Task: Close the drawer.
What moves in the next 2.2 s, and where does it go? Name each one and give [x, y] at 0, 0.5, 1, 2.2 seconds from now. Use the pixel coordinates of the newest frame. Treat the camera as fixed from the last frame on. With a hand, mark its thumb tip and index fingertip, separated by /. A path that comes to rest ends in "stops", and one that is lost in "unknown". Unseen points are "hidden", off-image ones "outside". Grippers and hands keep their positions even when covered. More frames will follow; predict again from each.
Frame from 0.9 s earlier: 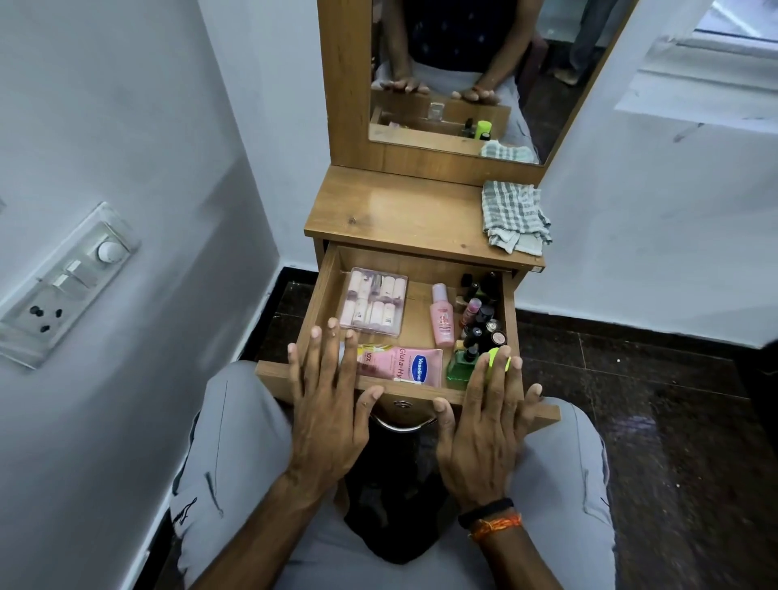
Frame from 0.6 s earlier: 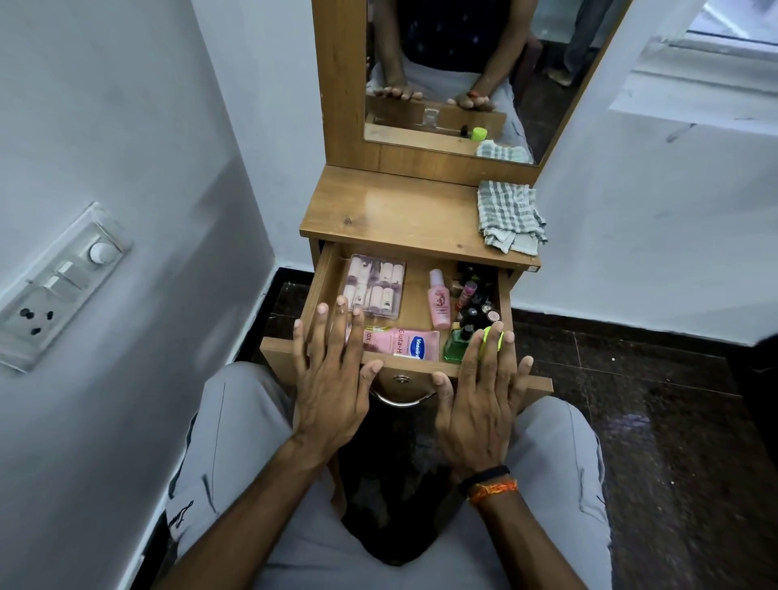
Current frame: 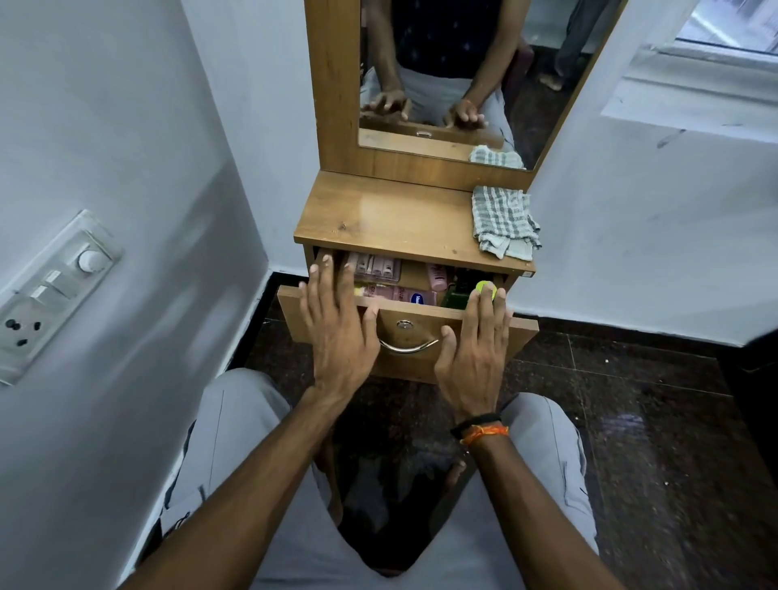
wooden drawer with metal handle: [405, 326] [404, 326] [406, 309] [409, 277]
left hand: [371, 305]/[347, 269] [342, 317]/[343, 315] [337, 322]/[349, 312] [329, 264]/[361, 268]
right hand: [450, 326]/[479, 291] [469, 333]/[455, 335] [460, 326]/[447, 322] [454, 288]/[444, 282]

